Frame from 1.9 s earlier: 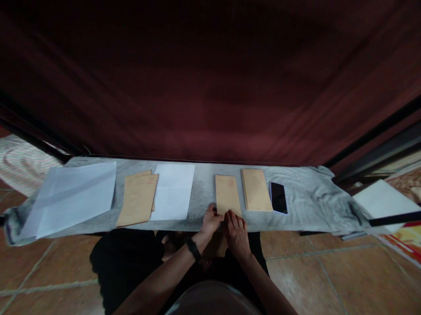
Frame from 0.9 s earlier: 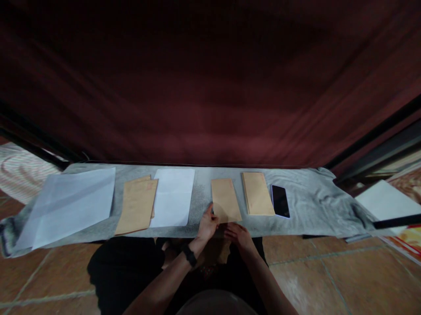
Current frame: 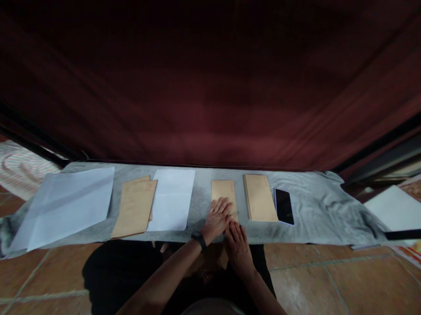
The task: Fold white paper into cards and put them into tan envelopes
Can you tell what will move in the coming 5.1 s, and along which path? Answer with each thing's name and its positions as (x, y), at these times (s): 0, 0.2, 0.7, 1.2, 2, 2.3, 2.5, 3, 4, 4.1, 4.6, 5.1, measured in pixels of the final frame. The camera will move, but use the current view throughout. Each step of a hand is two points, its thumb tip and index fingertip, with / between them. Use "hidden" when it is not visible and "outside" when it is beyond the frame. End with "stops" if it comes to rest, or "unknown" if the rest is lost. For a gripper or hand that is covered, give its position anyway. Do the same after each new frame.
tan envelope: (224, 200) (225, 201) (224, 203) (224, 205) (223, 203) (223, 204) (223, 204) (224, 201) (224, 201) (224, 203) (227, 192) (220, 204)
left hand: (231, 217)/(233, 205) (230, 212)/(232, 201) (230, 205)/(232, 194) (231, 199)/(231, 189) (219, 248)/(225, 227) (217, 249)/(225, 228) (217, 248)/(223, 227) (216, 241)/(223, 226) (220, 224)/(220, 219) (220, 223)/(219, 219) (213, 209)/(217, 206) (214, 214)/(214, 203)
right hand: (228, 241)/(225, 227) (229, 241)/(225, 226) (228, 241)/(224, 226) (228, 241)/(224, 225) (228, 244)/(225, 228) (231, 244)/(232, 227) (236, 235)/(235, 223) (235, 220)/(236, 218) (228, 224)/(229, 229) (228, 225)/(229, 230) (232, 220)/(230, 207) (218, 234)/(216, 219)

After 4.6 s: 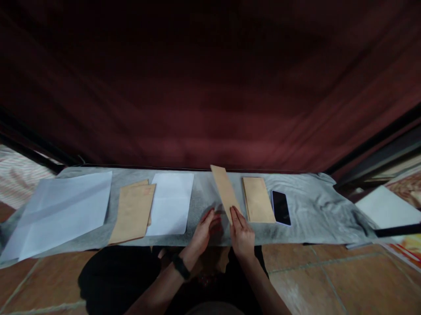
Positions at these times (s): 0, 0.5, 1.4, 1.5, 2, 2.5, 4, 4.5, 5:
tan envelope: (226, 194) (219, 207) (218, 207) (218, 208) (218, 207) (218, 207) (218, 206) (218, 205) (224, 195)
left hand: (212, 212)/(216, 209) (214, 216)/(213, 206) (225, 202)/(224, 191) (225, 200)/(223, 190) (223, 232)/(225, 218) (217, 248)/(219, 229) (206, 239)/(216, 232) (210, 236)/(216, 234) (212, 222)/(206, 205)
right hand: (231, 222)/(229, 209) (218, 237)/(215, 222) (217, 239)/(219, 223) (217, 238)/(219, 223) (219, 239)/(218, 225) (222, 240)/(223, 224) (224, 242)/(220, 226) (222, 233)/(218, 222) (234, 220)/(228, 214)

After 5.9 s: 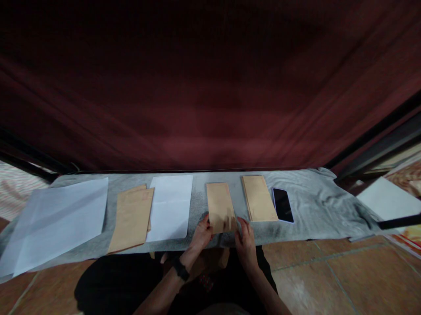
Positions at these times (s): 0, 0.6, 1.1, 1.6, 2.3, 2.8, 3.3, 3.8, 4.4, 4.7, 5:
tan envelope: (220, 207) (221, 206) (221, 207) (220, 206) (222, 208) (221, 206) (224, 202) (237, 198) (259, 199) stops
left hand: (215, 229)/(217, 216) (228, 213)/(229, 201) (230, 201)/(230, 191) (231, 233)/(233, 216) (226, 241)/(231, 223) (219, 231)/(228, 218) (215, 230)/(212, 212) (237, 223)/(235, 216) (198, 233)/(201, 223) (187, 235)/(179, 222) (174, 236)/(182, 226)
right hand: (237, 231)/(237, 219) (224, 243)/(222, 228) (225, 243)/(221, 227) (226, 244)/(223, 230) (236, 227)/(236, 220) (231, 227)/(231, 228) (234, 224)/(237, 228) (244, 220)/(244, 225) (266, 220)/(268, 226) (266, 219)/(263, 223) (263, 223)/(259, 226)

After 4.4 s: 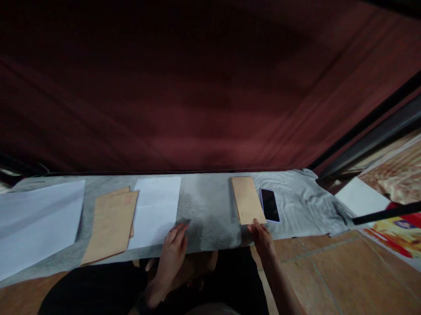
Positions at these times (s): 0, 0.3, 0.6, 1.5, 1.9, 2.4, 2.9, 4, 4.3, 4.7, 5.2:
white paper sheet: (155, 210) (155, 210) (155, 210) (153, 214) (188, 218) (209, 219) (204, 213) stops
left hand: (185, 237)/(189, 226) (174, 239)/(166, 226) (160, 242)/(168, 230) (165, 233)/(171, 227) (210, 251)/(216, 237) (184, 215)/(189, 210) (180, 222)/(185, 213) (195, 220)/(193, 206) (206, 237)/(205, 220) (199, 250)/(198, 227) (192, 244)/(201, 235)
right hand: (254, 221)/(256, 227) (254, 220)/(251, 224) (251, 224)/(248, 227) (212, 229)/(213, 229) (211, 224)/(212, 221) (226, 225)/(228, 222) (223, 218)/(223, 212) (213, 221)/(217, 207) (208, 225)/(208, 212) (217, 229)/(219, 214) (217, 246)/(212, 230)

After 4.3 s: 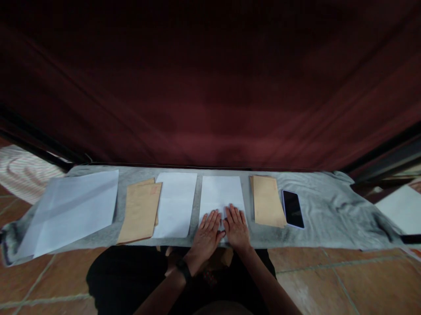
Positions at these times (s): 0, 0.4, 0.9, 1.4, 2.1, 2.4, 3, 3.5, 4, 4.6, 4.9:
left hand: (223, 233)/(223, 217) (217, 244)/(216, 222) (210, 238)/(218, 230) (229, 226)/(230, 211) (218, 192)/(218, 182) (214, 189)/(209, 181) (212, 245)/(216, 227) (205, 247)/(211, 243) (201, 239)/(205, 236) (201, 221)/(201, 226) (201, 216)/(200, 223)
right hand: (226, 221)/(226, 208) (234, 226)/(237, 212) (234, 243)/(230, 227) (244, 246)/(233, 233) (221, 192)/(222, 183) (227, 191)/(234, 181) (230, 230)/(227, 216) (246, 243)/(237, 238) (247, 240)/(241, 236) (245, 225)/(240, 222) (243, 219)/(242, 222)

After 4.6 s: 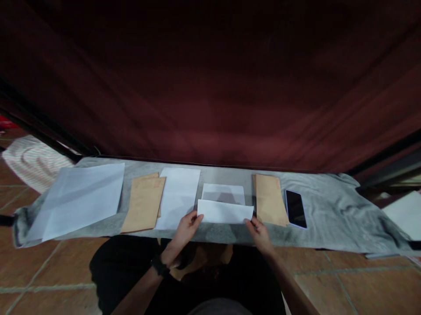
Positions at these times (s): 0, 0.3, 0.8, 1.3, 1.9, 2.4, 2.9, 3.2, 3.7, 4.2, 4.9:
left hand: (203, 215)/(203, 220) (203, 211)/(202, 217) (203, 205)/(201, 206) (204, 202)/(200, 201) (206, 197)/(202, 198) (206, 197)/(202, 197) (206, 197)/(202, 197) (218, 200)/(217, 191) (222, 203)/(220, 191) (218, 202)/(217, 192) (222, 201)/(221, 190)
right hand: (246, 221)/(241, 219) (245, 215)/(244, 219) (244, 211)/(247, 202) (242, 206)/(241, 198) (240, 202)/(241, 196) (226, 205)/(232, 194) (227, 206)/(232, 194) (228, 206)/(232, 195) (228, 206)/(232, 194) (222, 199)/(223, 190) (232, 200)/(237, 190)

